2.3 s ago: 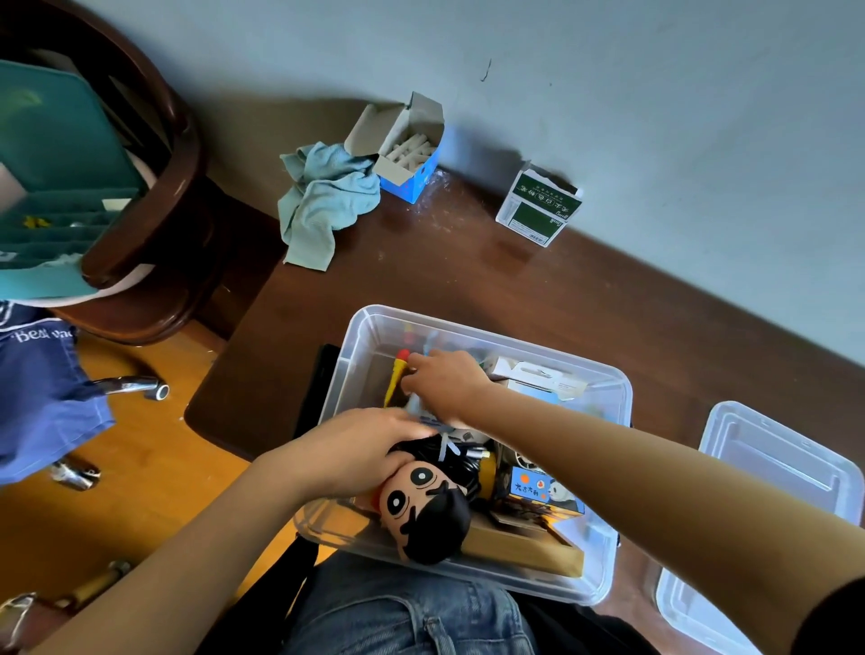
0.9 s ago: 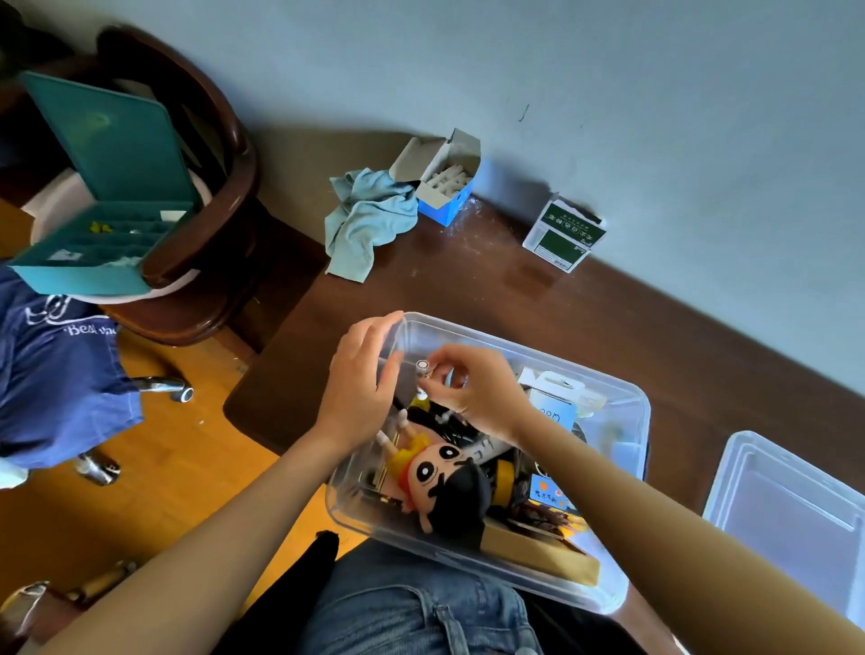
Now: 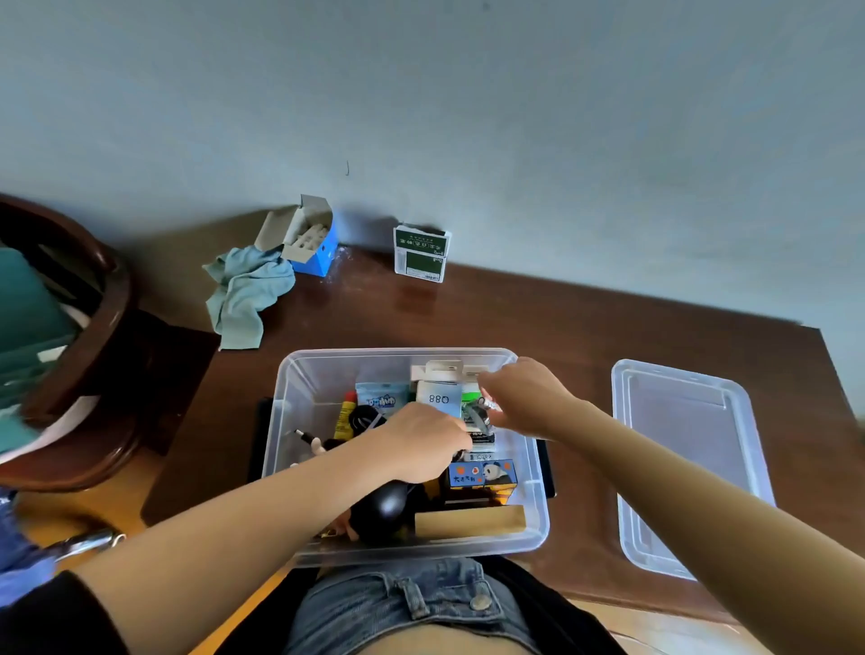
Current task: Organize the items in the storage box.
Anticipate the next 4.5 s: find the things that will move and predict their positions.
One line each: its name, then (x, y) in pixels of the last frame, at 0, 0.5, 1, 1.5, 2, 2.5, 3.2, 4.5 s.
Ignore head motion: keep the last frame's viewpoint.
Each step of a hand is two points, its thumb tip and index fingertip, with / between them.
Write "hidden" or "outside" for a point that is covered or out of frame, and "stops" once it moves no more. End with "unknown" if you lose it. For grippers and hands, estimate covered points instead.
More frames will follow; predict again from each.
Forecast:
cartoon boy figurine: (365, 506) (365, 506) (365, 506) (365, 506) (365, 506) (365, 506) (365, 506) (475, 370)
round silver tin: hidden hidden (451, 436) (393, 424) (407, 429) (482, 422) hidden (471, 425)
small metallic cylinder: (484, 401) (489, 384) hidden hidden hidden hidden hidden hidden
black cable with white tie: (366, 421) (366, 421) (366, 421) (366, 421) (366, 421) (366, 421) (366, 421) (385, 426)
left hand: (442, 433)/(456, 445) (469, 408)/(472, 401) (444, 428)/(446, 424) (387, 414)/(392, 399) (398, 428)/(409, 408) (359, 406)/(357, 419) (371, 405)/(368, 413) (382, 420)/(383, 414)
right hand: (487, 401)/(487, 390) (489, 381)/(483, 365) (502, 377)/(501, 383) (503, 397)/(487, 402) (430, 430)/(428, 408) (500, 407)/(475, 407) (443, 416)/(446, 421) (477, 374)/(478, 332)

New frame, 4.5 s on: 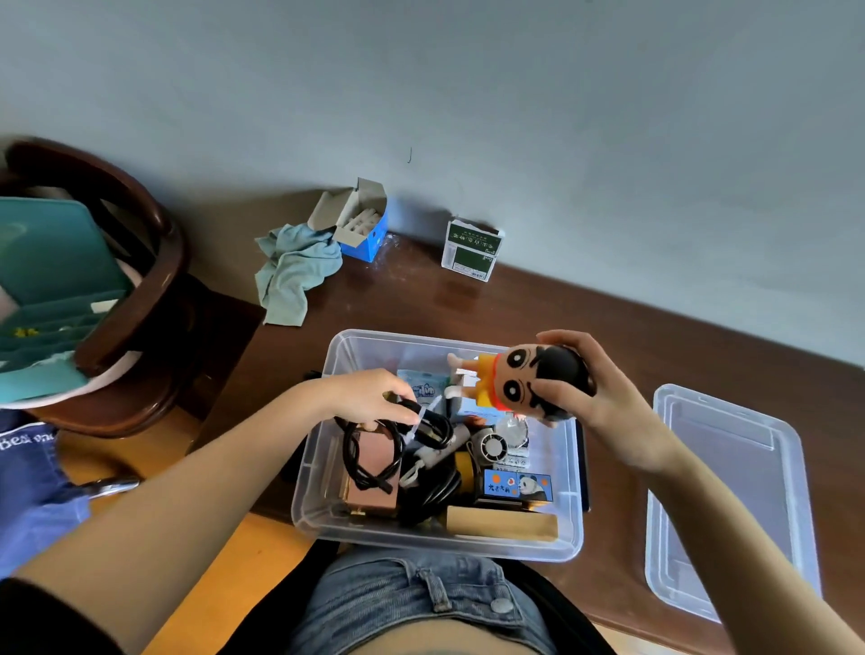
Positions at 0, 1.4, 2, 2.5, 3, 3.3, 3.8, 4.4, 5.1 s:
cartoon boy figurine: (524, 380) (468, 376) (421, 405) (426, 399) (432, 393) (431, 396) (429, 397) (436, 395) (436, 395)
looped black cable: (370, 452) (356, 479) stops
black cable with white tie: (424, 423) (398, 494) (398, 494) (398, 494) (398, 494) (398, 494) (398, 494) (402, 487) (406, 466)
yellow glue tube with red cap: hidden hidden hidden hidden hidden (386, 413) (392, 401) (400, 401) (400, 401)
left hand: (419, 416)/(419, 409) (411, 416)/(409, 448) (386, 389)/(398, 379) (397, 379)/(405, 396) (399, 375)/(406, 389) (400, 371)/(411, 385) (377, 387)/(386, 362) (435, 477)/(440, 452) (420, 471)/(440, 440)
right hand: (533, 386)/(537, 342) (468, 387)/(480, 328) (432, 423)/(384, 366) (443, 407)/(406, 363) (442, 396)/(413, 354) (444, 391)/(409, 348) (445, 385)/(421, 349) (489, 448)/(476, 446) (487, 447)/(474, 437)

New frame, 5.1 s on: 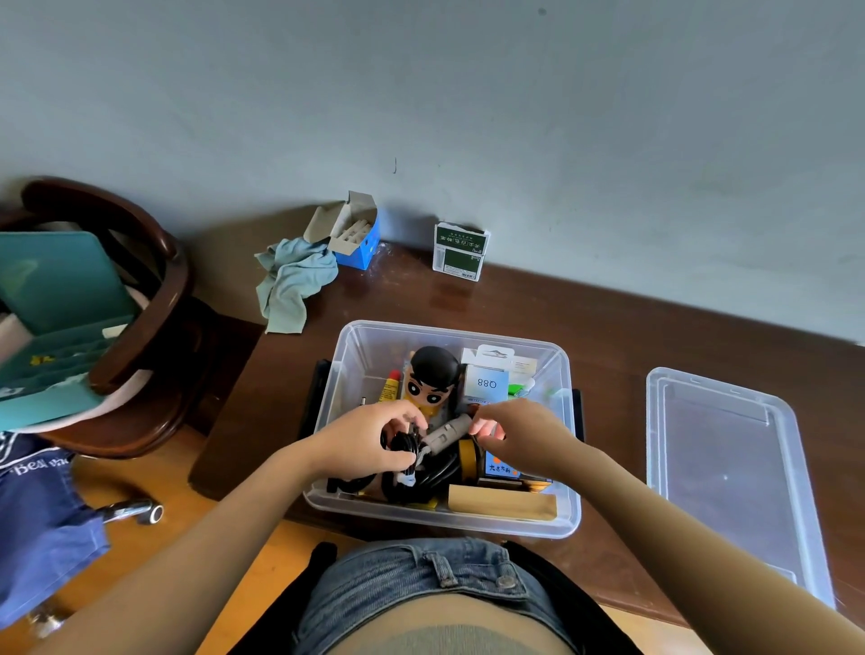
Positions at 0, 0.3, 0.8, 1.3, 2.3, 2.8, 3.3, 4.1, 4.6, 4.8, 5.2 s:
pink rose display box: (374, 461) (374, 461) (374, 461) (374, 461) (374, 461) (374, 461) (374, 461) (368, 464) (376, 385) (357, 376) (295, 372)
looped black cable: (351, 481) (351, 481) (351, 481) (351, 481) (366, 461) (381, 435) (523, 384) (505, 399) stops
black cable with white tie: (404, 452) (404, 435) (390, 419) (400, 426) (514, 398) (517, 416) (521, 433) stops
gray cylindrical gadget: (447, 434) (436, 440) (434, 435) (462, 427) (458, 419) stops
left hand: (417, 455)/(435, 425) (410, 429)/(417, 400) (388, 411)/(389, 385) (403, 424)/(407, 393) (385, 456)/(401, 402) (384, 401)/(400, 404) (386, 377)/(399, 359) (348, 396)/(371, 386) (355, 348)/(388, 358) (336, 345)/(365, 351) (258, 366)/(294, 348)
right hand: (481, 431)/(469, 424) (448, 437)/(429, 432) (445, 430)/(417, 424) (483, 413)/(455, 411) (525, 390)/(516, 375) (469, 397)/(467, 384) (530, 370)/(528, 376) (369, 488)/(363, 406) (383, 418)/(408, 340) (379, 421)/(390, 356) (374, 475)/(386, 480)

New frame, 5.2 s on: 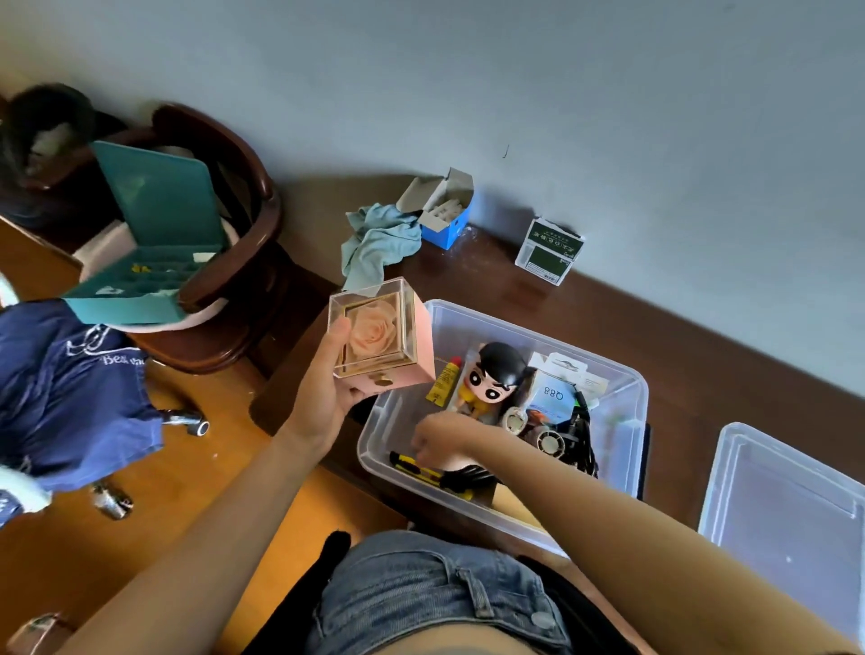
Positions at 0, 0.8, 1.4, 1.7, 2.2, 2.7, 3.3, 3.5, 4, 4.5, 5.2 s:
pink rose display box: (381, 338) (414, 338) (412, 342) (412, 347) (411, 338) (458, 341) (460, 374) (450, 357) (514, 440) (478, 451) (474, 461)
yellow utility knife: (427, 474) (581, 409) (614, 464) stops
thick coiled black cable: (468, 477) (468, 477) (439, 477) (436, 473) (450, 450) (506, 447) (585, 443) stops
black bundle with white band: (470, 453) (470, 453) (470, 453) (470, 453) (470, 453) (470, 453) (449, 458) (443, 460) (561, 424) (576, 428) (593, 432)
left hand: (349, 323)/(381, 314) (377, 322)/(409, 314) (380, 330)/(398, 316) (393, 333)/(403, 318) (393, 324)/(403, 313) (414, 325)/(431, 314) (445, 356)/(429, 318) (423, 342)/(417, 309) (487, 440)/(467, 382) (425, 430)/(426, 391) (466, 459)/(443, 404)
right hand: (421, 452)/(430, 460) (575, 379)/(580, 368) (453, 480)/(441, 465) (454, 479)/(449, 462) (441, 439)/(437, 429) (548, 406)/(536, 390) (450, 452)/(443, 444) (450, 447)/(427, 441) (576, 428)/(544, 413) (585, 430)/(553, 417) (596, 439)/(567, 423)

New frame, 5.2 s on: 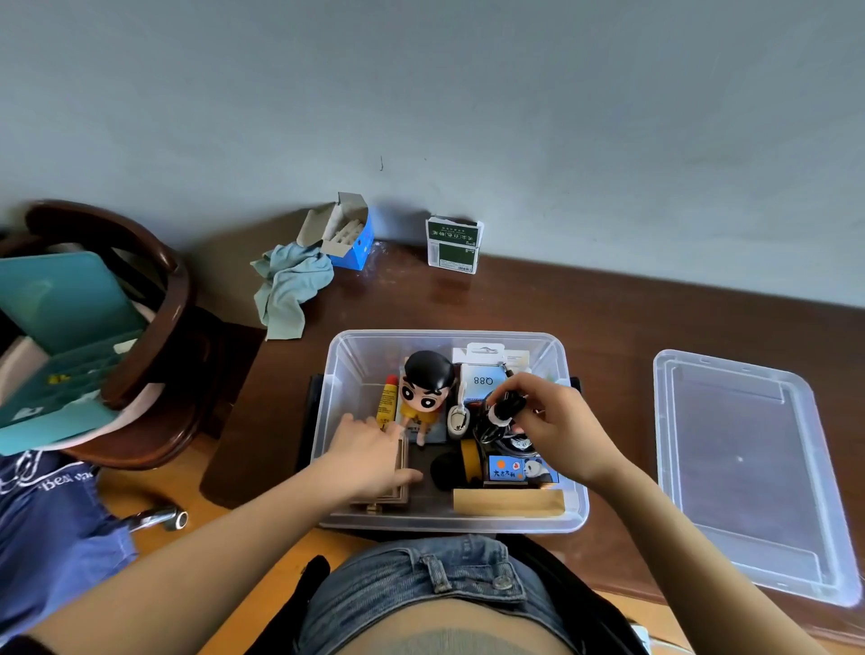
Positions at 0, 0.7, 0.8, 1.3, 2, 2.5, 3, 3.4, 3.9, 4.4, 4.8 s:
pink rose display box: (387, 475) (365, 474) (365, 474) (365, 474) (365, 474) (365, 474) (365, 474) hidden hidden hidden hidden
blue and orange panda box: (518, 470) (521, 473) (521, 470) (513, 460) (411, 447) (383, 479) (390, 471) (391, 474) (371, 495) (347, 481) (347, 481)
black bundle with white band: (506, 408) (539, 393) (541, 395) (543, 404) (538, 376) (530, 397) (537, 401) (522, 403) (523, 412) (548, 406) (557, 423)
left hand: (421, 468)/(389, 421) (507, 473)/(512, 444) (510, 464)/(513, 442) (496, 467)/(493, 451) (399, 438)/(407, 419) (384, 440)/(406, 415) (383, 479)/(421, 425) (418, 466)/(398, 392) (412, 451)/(406, 421) (435, 446)/(439, 434) (434, 458)/(439, 464)
right hand: (526, 410)/(493, 404) (555, 397)/(526, 386) (557, 399)/(529, 388) (556, 408)/(530, 398) (548, 380)/(522, 364) (544, 396)/(516, 382) (547, 402)/(522, 392) (533, 400)/(509, 390) (537, 408)/(509, 397) (563, 406)/(529, 396) (572, 422)/(540, 413)

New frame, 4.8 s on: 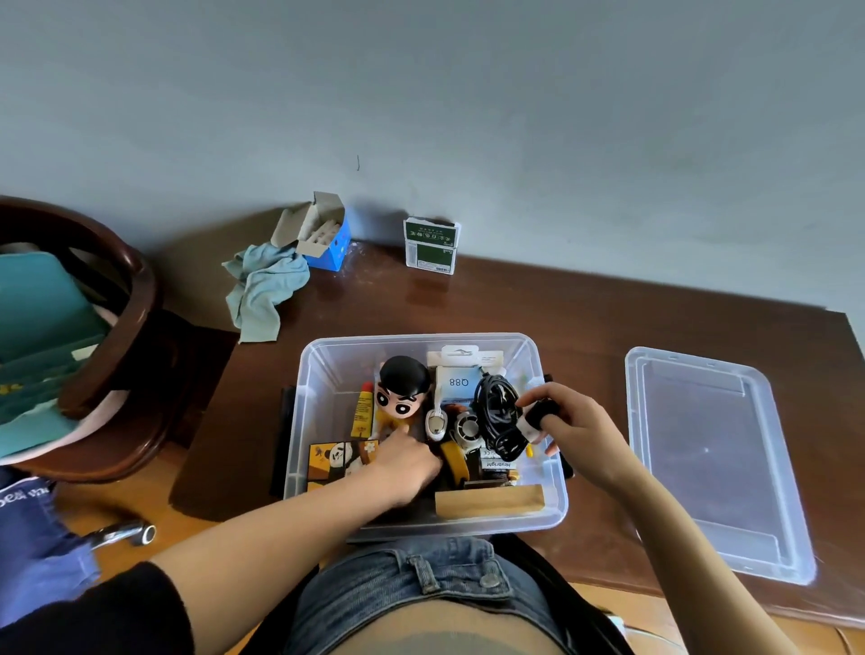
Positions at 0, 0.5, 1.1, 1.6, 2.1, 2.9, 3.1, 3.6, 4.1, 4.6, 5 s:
yellow tape measure: (456, 462) (456, 462) (456, 462) (445, 458) (447, 452) (396, 451) (353, 456) (343, 455) (333, 454) (321, 454) hidden
looped black cable: hidden hidden hidden hidden hidden hidden hidden hidden hidden (499, 382) (451, 390)
thick coiled black cable: (497, 415) (497, 415) (497, 415) (497, 415) (497, 415) (497, 415) (497, 415) (493, 408) (489, 402) (535, 373) (486, 390)
black bundle with white band: (535, 420) (518, 465) hidden hidden hidden hidden (514, 472) stops
round black case: (435, 475) (415, 452) (383, 414) (361, 457) (366, 452) (350, 412) (323, 429) (341, 463) hidden hidden hidden
left hand: (415, 459)/(419, 465) (412, 462)/(427, 448) (410, 427)/(393, 410) (392, 469)/(373, 447) (401, 465)/(388, 437) (373, 404)/(379, 401) (348, 425)/(341, 404) (375, 468)/(368, 432) (382, 418)/(378, 374) (440, 395)/(441, 347) (463, 399)/(466, 372)
right hand: (550, 419)/(519, 410) (514, 457)/(501, 442) (461, 428)/(455, 437) (435, 477)/(457, 480) (449, 456)/(442, 461) (408, 443)/(402, 425) (362, 451)/(365, 432) (448, 417)/(441, 423) (465, 434)/(493, 415) (520, 387)/(529, 401) (485, 405)/(465, 392)

